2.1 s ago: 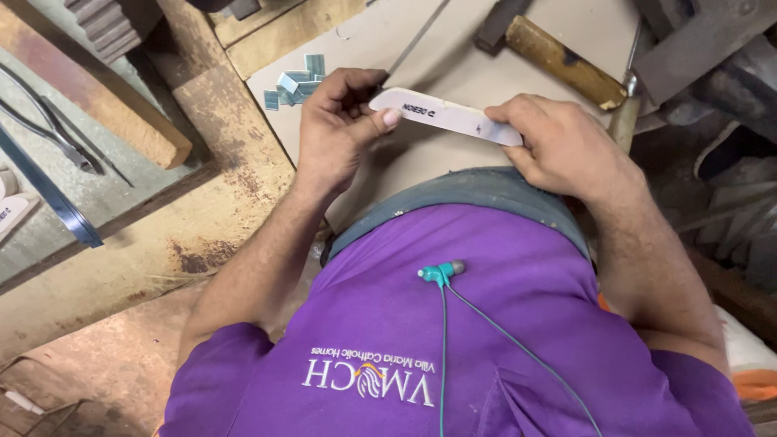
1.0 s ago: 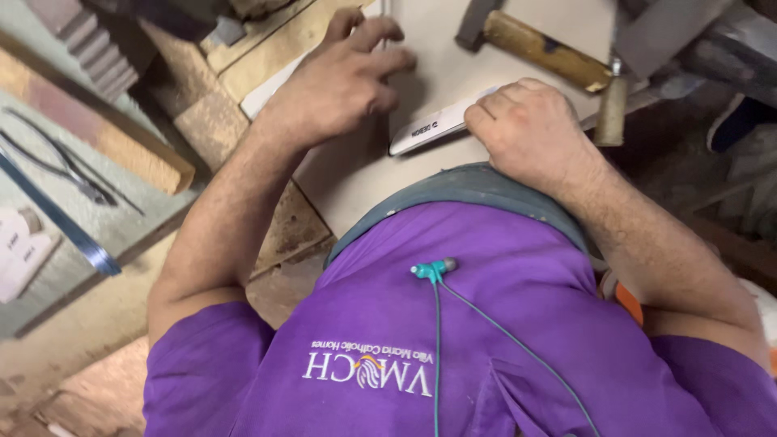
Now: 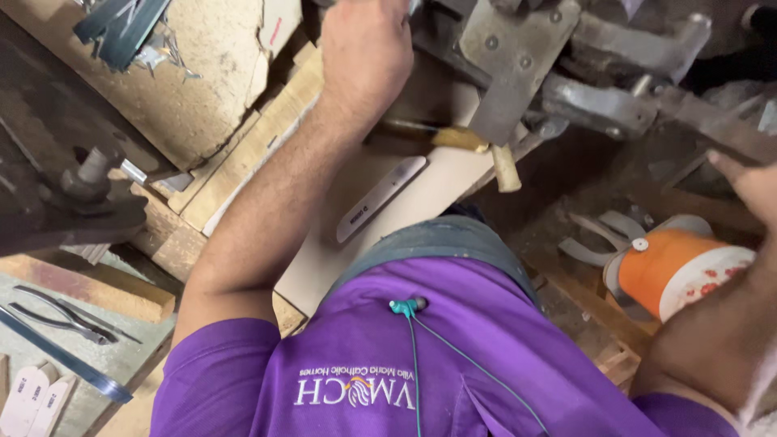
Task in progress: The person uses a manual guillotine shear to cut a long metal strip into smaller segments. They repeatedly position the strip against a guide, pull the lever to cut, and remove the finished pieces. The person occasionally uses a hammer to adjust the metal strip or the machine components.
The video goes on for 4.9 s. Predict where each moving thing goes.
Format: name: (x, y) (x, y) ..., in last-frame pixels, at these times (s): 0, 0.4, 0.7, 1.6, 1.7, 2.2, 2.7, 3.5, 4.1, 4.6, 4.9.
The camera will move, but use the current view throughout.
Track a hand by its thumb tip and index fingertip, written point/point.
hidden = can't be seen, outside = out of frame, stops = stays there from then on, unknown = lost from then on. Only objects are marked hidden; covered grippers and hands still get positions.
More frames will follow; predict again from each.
bent dark steel strip: (414, 6) outside outside outside outside outside outside outside outside outside outside
long steel machine lever: (734, 131) (738, 154) (737, 161) (729, 158) (732, 161) (734, 162) (733, 168) (723, 166) (723, 160) (720, 177) hidden
left hand: (396, 17)/(399, 19) outside outside (393, 8)/outside (387, 20)/outside (386, 21)/outside (379, 14)/outside (377, 2)/outside outside outside outside
right hand: (703, 160)/(730, 158) (703, 178)/(724, 177) (700, 189)/(718, 189) (705, 185)/(718, 184) (709, 183)/(720, 182) (717, 183)/(724, 182) (712, 185)/(725, 191) (706, 180)/(711, 184) (704, 186)/(708, 187) (699, 184)/(707, 181) unknown

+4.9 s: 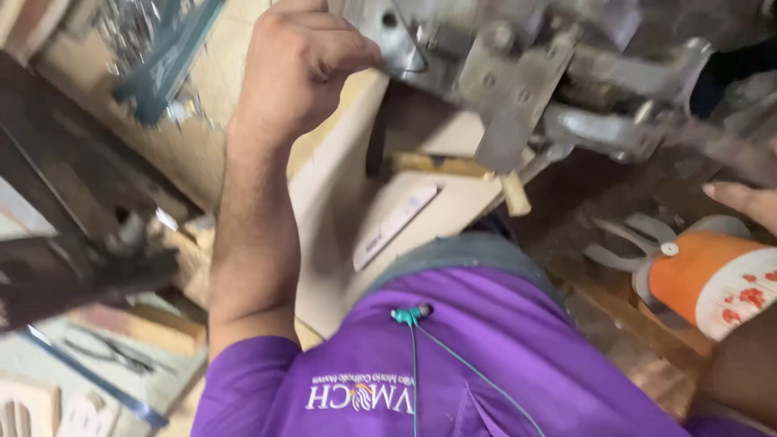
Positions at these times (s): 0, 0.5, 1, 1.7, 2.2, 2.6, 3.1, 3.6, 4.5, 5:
white DEBON template piece: (396, 227) (396, 227) (386, 221) (383, 221) (374, 223) (380, 217) (390, 198) (378, 212) (504, 233) (394, 194)
bent dark steel strip: (419, 67) (346, 246) (340, 251) (334, 244) (320, 241) (317, 231) (324, 200) (316, 214) (296, 185) (386, 81)
left hand: (347, 68)/(365, 69) (346, 262)/(340, 261) (346, 253)/(337, 245) (336, 247)/(328, 243) (326, 256)/(317, 238) (324, 251)/(314, 221) (322, 217)/(324, 206) (320, 233)/(317, 229) (296, 198)/(296, 184) (390, 91)/(361, 75)

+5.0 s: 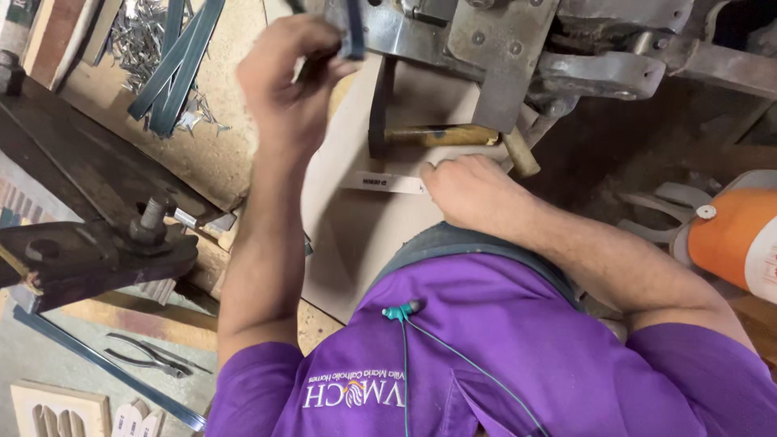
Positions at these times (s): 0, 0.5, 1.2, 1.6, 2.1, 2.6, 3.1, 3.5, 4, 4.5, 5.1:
white DEBON template piece: (395, 183) (391, 191) (391, 191) (391, 191) (391, 191) (391, 191) (391, 191) (391, 191) (391, 191) (417, 203) (420, 195)
bent dark steel strip: (352, 46) (394, 2) outside (384, 5) outside (389, 4) (388, 8) (367, 177) (292, 214) (306, 257) (337, 254)
long steel machine lever: (747, 70) (734, 88) (753, 129) (741, 130) (746, 105) (749, 125) (741, 112) (728, 92) hidden hidden hidden
left hand: (358, 57)/(327, 41) (387, 12)/outside (386, 5)/outside (384, 15)/outside (372, 2)/outside (380, 12)/outside (376, 13)/outside (357, 170)/(329, 132) (280, 222)/(288, 207) (295, 254)/(300, 243) (327, 256)/(333, 249)
right hand: (445, 195)/(442, 182) (698, 112)/(721, 103) (723, 160)/(742, 154) (730, 168)/(746, 162) (737, 165)/(755, 157) (729, 160)/(748, 149) (724, 141)/(735, 141) (693, 114)/(725, 99) (446, 230)/(442, 194) (458, 207)/(447, 188) (455, 200)/(448, 181)

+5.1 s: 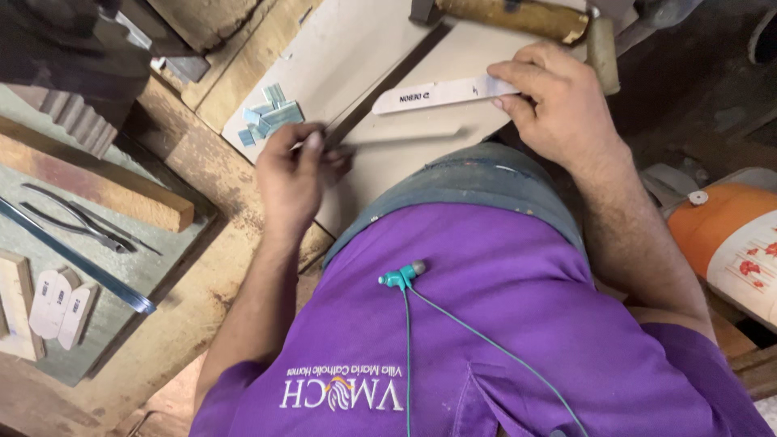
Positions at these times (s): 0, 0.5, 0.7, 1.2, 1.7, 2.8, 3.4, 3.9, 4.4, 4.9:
white DEBON template piece: (443, 92) (432, 100) (427, 103) (406, 99) (404, 104) (417, 114) (431, 100) (437, 91) (427, 92) (412, 82)
bent dark steel strip: (328, 141) (359, 125) (352, 127) (351, 129) (345, 126) (346, 101) (343, 79) (355, 61) (337, 50) outside
left hand: (315, 140)/(324, 133) (347, 116)/(354, 112) (336, 120)/(343, 116) (335, 132)/(340, 128) (352, 121)/(325, 96) (346, 124)/(344, 98) (323, 102)/(332, 50) (340, 75)/(347, 69) (341, 64)/(320, 60) outside
right hand: (494, 102)/(494, 73) (503, 137)/(485, 68) (504, 138)/(487, 67) (475, 132)/(461, 75) (463, 123)/(453, 89) (479, 126)/(456, 98) (488, 136)/(486, 95) (488, 130)/(493, 93) (473, 126)/(476, 87) outside

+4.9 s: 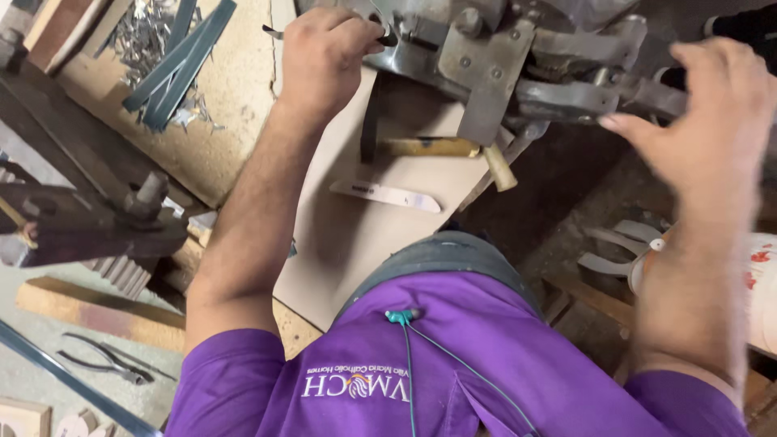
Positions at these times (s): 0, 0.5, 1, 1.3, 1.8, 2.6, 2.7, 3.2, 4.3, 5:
bent dark steel strip: (388, 39) (398, 9) outside (400, 9) (414, 25) (427, 141) (414, 128) outside (396, 1) (433, 110)
long steel machine lever: (674, 102) (730, 124) (719, 139) (710, 133) (690, 127) outside outside (713, 150) (726, 150) outside
left hand: (375, 42)/(376, 35) (378, 21)/(376, 14) (387, 25)/(374, 18) (390, 25)/(378, 16) (403, 41)/(391, 29) (418, 170)/(404, 134) (409, 145)/(400, 121) (376, 5)/outside (381, 5)/outside (411, 112)/(406, 108)
right hand: (611, 131)/(660, 78) (701, 150)/(727, 145) (690, 162)/(707, 158) (692, 164)/(705, 160) (658, 158)/(698, 125) (421, 157)/(423, 141) (424, 149)/(421, 128) (708, 160)/(734, 149) (717, 172)/(721, 174) (623, 138)/(658, 101)

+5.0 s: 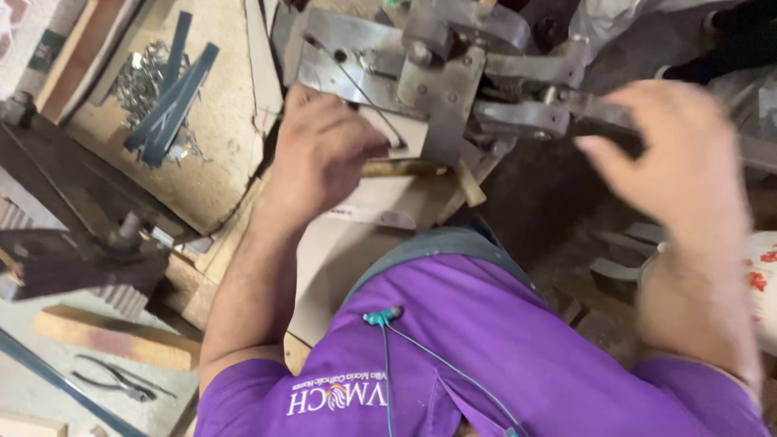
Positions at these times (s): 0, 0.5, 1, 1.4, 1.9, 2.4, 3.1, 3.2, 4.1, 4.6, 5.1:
white DEBON template piece: (367, 216) (367, 216) (367, 216) (367, 216) (363, 212) (362, 218) (360, 219) (362, 218) (358, 229) (365, 229) (364, 234)
bent dark steel strip: (398, 143) (368, 270) (347, 234) (351, 236) (281, 228) (288, 218) (299, 219) (300, 218) (306, 231) (312, 236) (319, 240)
left hand: (378, 146)/(372, 144) (358, 263)/(354, 240) (353, 234)/(349, 226) (346, 240)/(342, 229) (283, 228)/(282, 216) (292, 220)/(295, 210) (301, 221)/(301, 208) (300, 221)/(301, 208) (304, 236)/(305, 221) (316, 238)/(313, 228) (316, 244)/(310, 233)
right hand: (591, 154)/(620, 118) (426, 244)/(415, 233) (406, 246)/(407, 242) (409, 249)/(406, 240) (406, 239)/(401, 208) (398, 220)/(390, 199) (394, 221)/(385, 200) (393, 222)/(385, 200) (395, 233)/(386, 206) (398, 231)/(393, 213) (403, 238)/(406, 229)

